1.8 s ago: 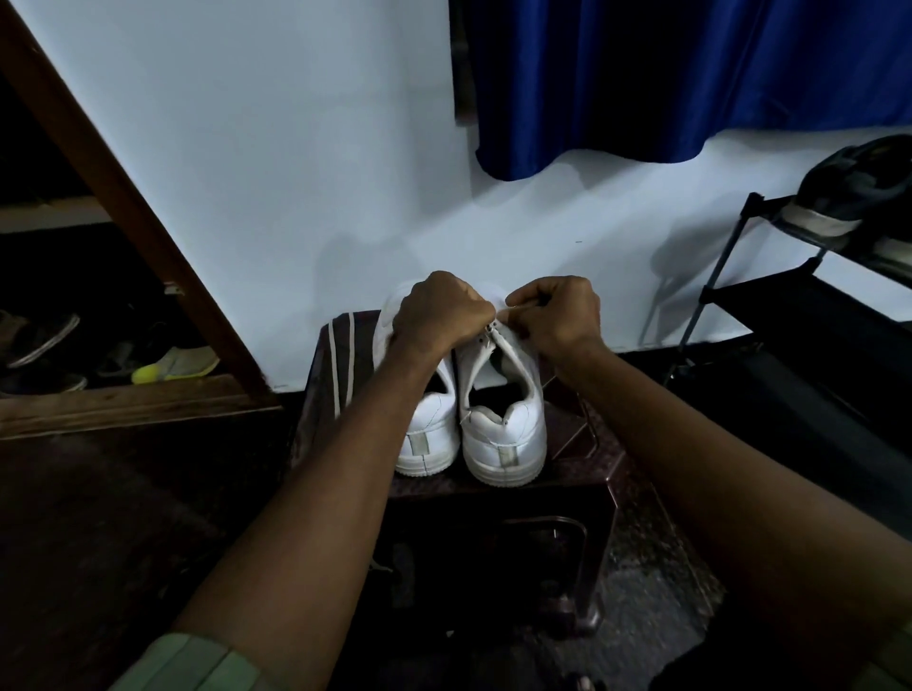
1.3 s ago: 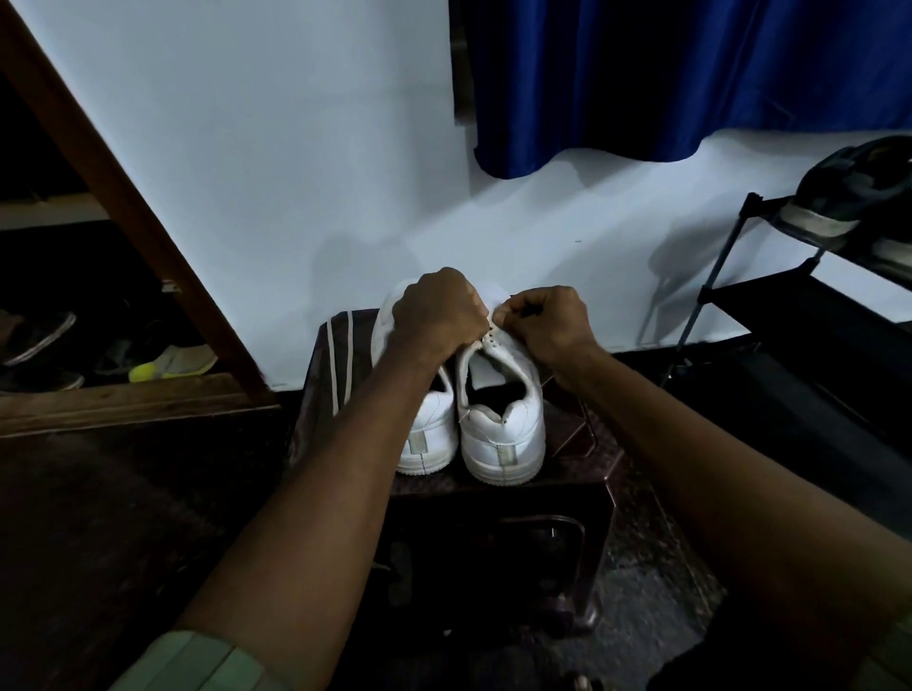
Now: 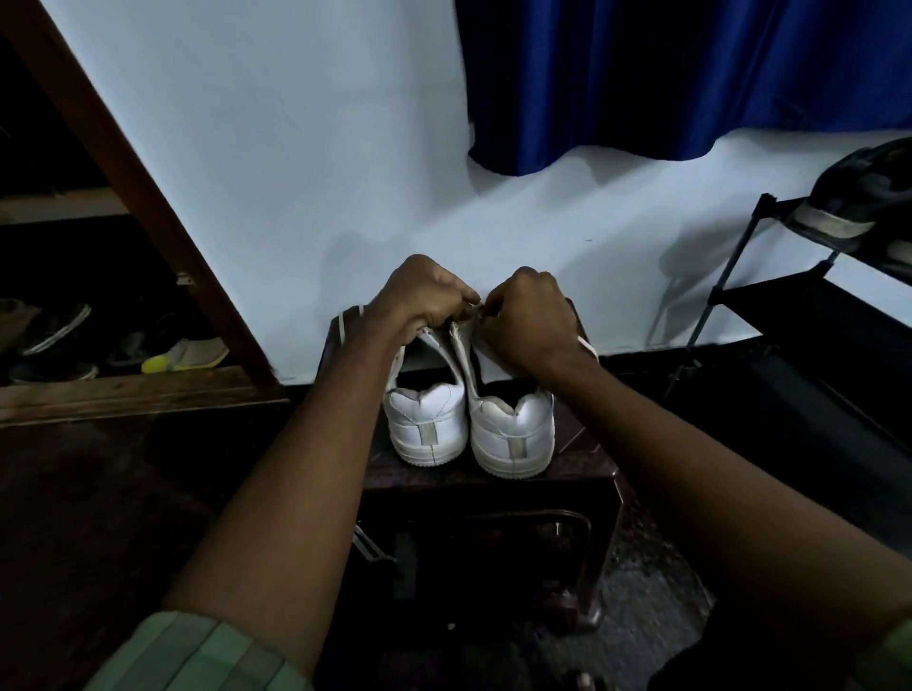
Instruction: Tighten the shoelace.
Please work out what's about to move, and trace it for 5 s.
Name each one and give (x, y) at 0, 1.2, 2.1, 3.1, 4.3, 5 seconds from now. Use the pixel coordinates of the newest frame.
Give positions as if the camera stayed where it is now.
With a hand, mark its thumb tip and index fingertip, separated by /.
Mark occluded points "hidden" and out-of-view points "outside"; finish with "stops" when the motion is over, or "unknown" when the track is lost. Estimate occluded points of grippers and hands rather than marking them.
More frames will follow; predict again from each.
left hand: (460, 314)/(473, 305) (453, 328)/(464, 296) (463, 323)/(480, 302) (467, 337)/(475, 305) (472, 326)/(477, 318) (455, 333)/(483, 321)
right hand: (491, 316)/(486, 314) (490, 313)/(487, 319) (482, 322)/(485, 291) (510, 316)/(495, 313) (512, 313)/(511, 321) (498, 328)/(503, 323)

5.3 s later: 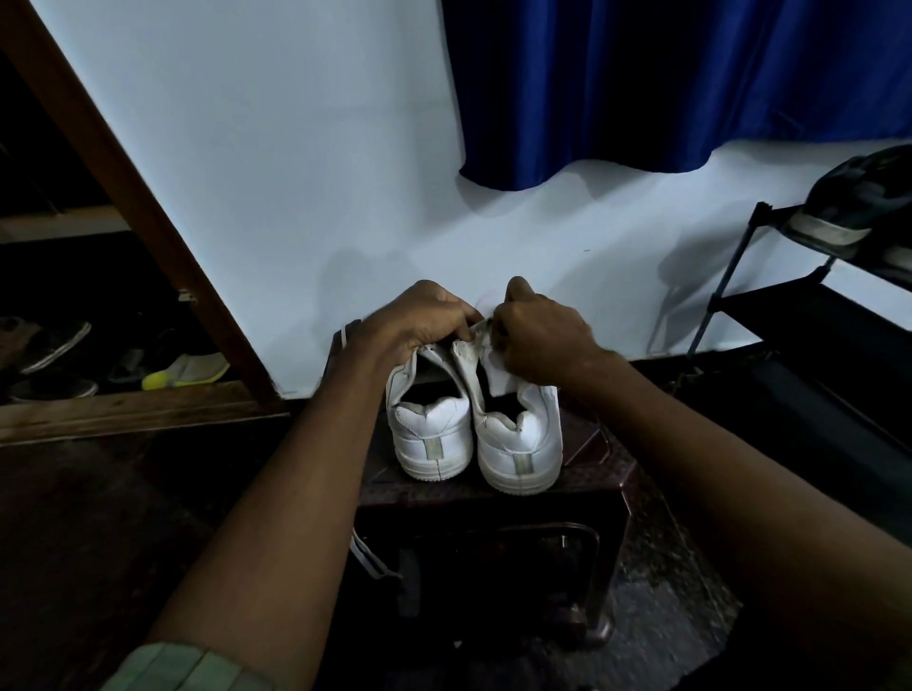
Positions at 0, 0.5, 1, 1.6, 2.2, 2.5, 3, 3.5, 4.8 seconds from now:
white shoelace: (482, 323) (484, 324) (480, 324) (472, 311) (469, 291) (492, 319) (495, 325) (494, 330) (508, 283)
left hand: (459, 347)/(484, 332) (459, 347)/(484, 332) (471, 324)/(478, 322) (423, 284)/(436, 277) (432, 239)/(447, 252) (489, 302)/(474, 300) (512, 333)/(468, 338) (495, 356)/(482, 330) (493, 239)/(506, 259)
right hand: (501, 345)/(508, 338) (519, 326)/(526, 316) (493, 329)/(505, 326) (512, 340)/(512, 317) (515, 342)/(513, 319) (513, 340)/(512, 319) (523, 335)/(514, 321) (508, 367)/(515, 326) (490, 277)/(495, 287)

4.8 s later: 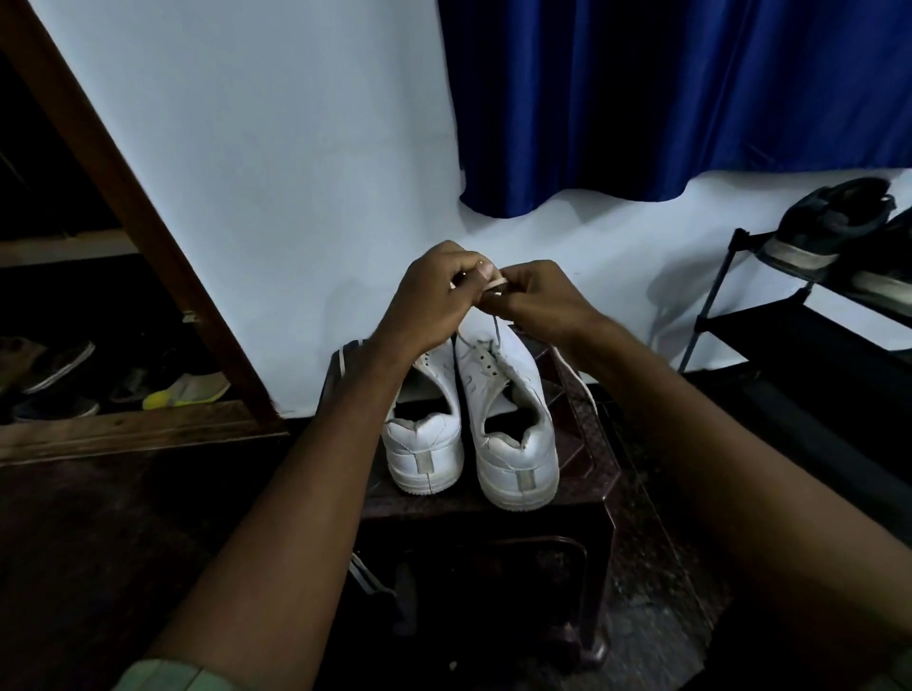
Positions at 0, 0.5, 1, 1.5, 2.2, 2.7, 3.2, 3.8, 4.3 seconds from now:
white shoelace: (494, 306) (507, 296) (503, 279) (509, 319) (486, 318) (497, 317) (500, 314) (478, 314) (519, 334)
left hand: (481, 266)/(493, 284) (452, 248)/(467, 287) (441, 223)/(476, 287) (459, 353)/(449, 320) (491, 322)/(469, 302) (501, 345)/(484, 319) (477, 304)/(465, 316) (409, 303)/(411, 311) (528, 317)/(512, 316)
right hand: (478, 301)/(483, 310) (516, 261)/(511, 276) (509, 261)/(499, 257) (487, 349)/(505, 352) (505, 346)/(507, 350) (513, 326)/(501, 323) (520, 303)/(518, 325) (543, 313)/(538, 333) (528, 291)/(530, 269)

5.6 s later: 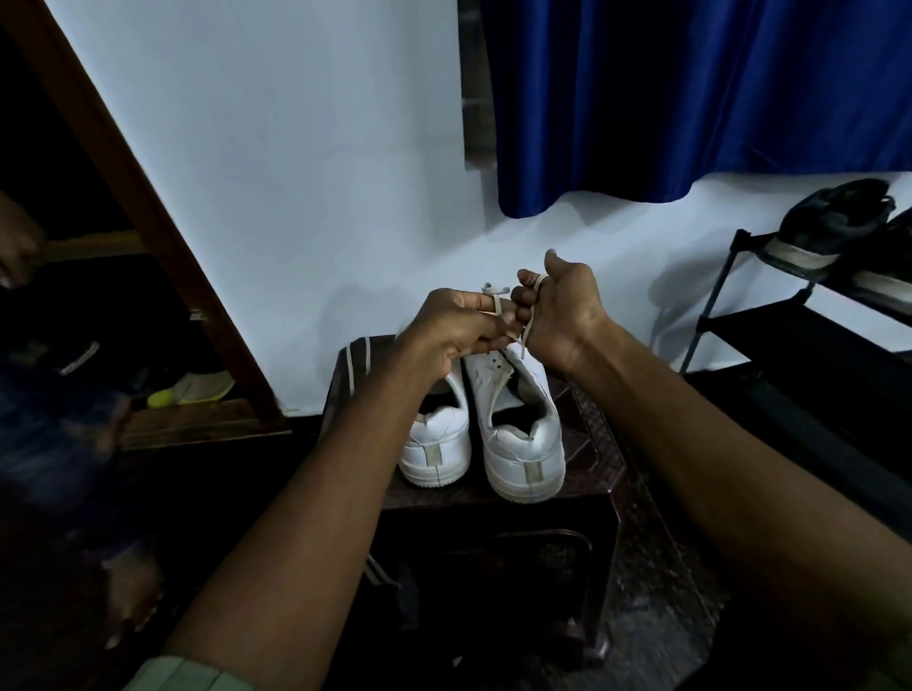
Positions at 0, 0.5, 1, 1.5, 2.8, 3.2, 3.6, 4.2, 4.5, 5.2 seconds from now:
white shoelace: (517, 316) (504, 310) (505, 318) (505, 309) (523, 328) (529, 284) (531, 291) (540, 267) (522, 260) (525, 342)
left hand: (510, 325)/(508, 317) (514, 322)/(497, 299) (489, 291)/(484, 294) (499, 295)/(498, 295) (513, 301)/(514, 330) (519, 278)/(525, 308) (512, 271)/(517, 305) (508, 258)/(508, 295) (517, 278)/(513, 293) (527, 368)/(514, 333)
right hand: (545, 260)/(519, 281) (523, 284)/(508, 304) (489, 301)/(486, 277) (500, 279)/(497, 277) (509, 280)/(504, 283) (557, 249)/(558, 239) (527, 246)/(546, 311) (504, 257)/(527, 294) (556, 200)/(554, 251) (511, 317)/(544, 314)

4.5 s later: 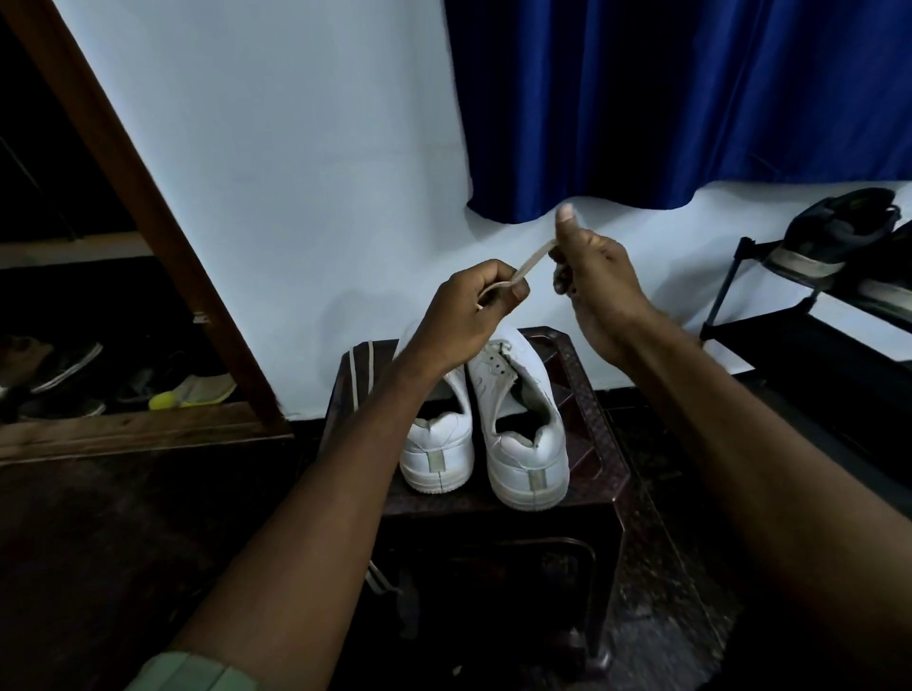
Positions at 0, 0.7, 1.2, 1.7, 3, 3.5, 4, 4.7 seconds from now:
white shoelace: (527, 266) (530, 348) (531, 343) (546, 314) (533, 319) (513, 325) (529, 320) (547, 351)
left hand: (522, 284)/(518, 299) (531, 374)/(518, 338) (527, 377)/(502, 334) (525, 381)/(501, 339) (547, 388)/(511, 353) unknown
right hand: (562, 206)/(560, 258) (515, 323)/(548, 320) (514, 259)/(511, 280) (572, 167)/(544, 194) (495, 333)/(532, 368) (487, 322)/(500, 354) (547, 258)/(534, 313) (516, 298)/(507, 321)

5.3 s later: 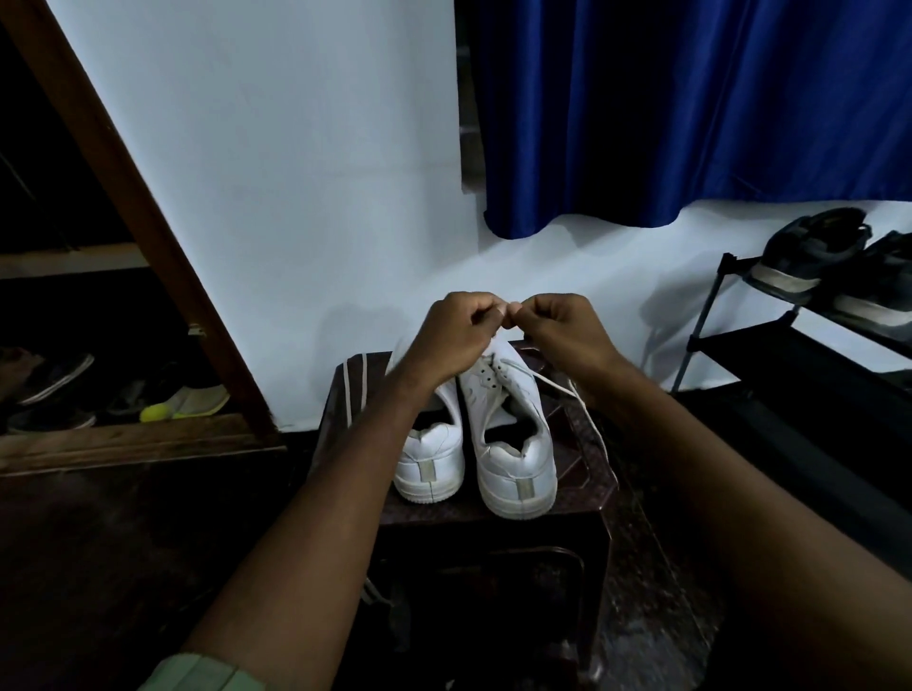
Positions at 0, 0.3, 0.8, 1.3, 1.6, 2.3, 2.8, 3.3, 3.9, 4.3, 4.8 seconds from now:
white shoelace: (539, 375) (493, 320) (494, 334) (493, 340) (513, 365) (500, 360) (506, 364) (509, 361) (537, 371) (518, 353) (516, 361)
left hand: (498, 307)/(511, 320) (432, 307)/(437, 300) (442, 325)/(445, 320) (462, 322)/(465, 317) (506, 337)/(504, 333) (481, 361)/(491, 360) (485, 359)/(494, 359) (512, 364)/(503, 356) (477, 375)/(483, 360) (469, 368)/(466, 356) (461, 343)/(466, 336)
right hand: (507, 303)/(507, 331) (519, 314)/(520, 339) (516, 333)/(513, 354) (518, 348)/(507, 362) (505, 341)/(501, 355) (529, 382)/(520, 383) (535, 384)/(512, 377) (525, 372)/(516, 371) (568, 326)/(562, 326) (541, 341)/(531, 347) (529, 369)/(543, 380)

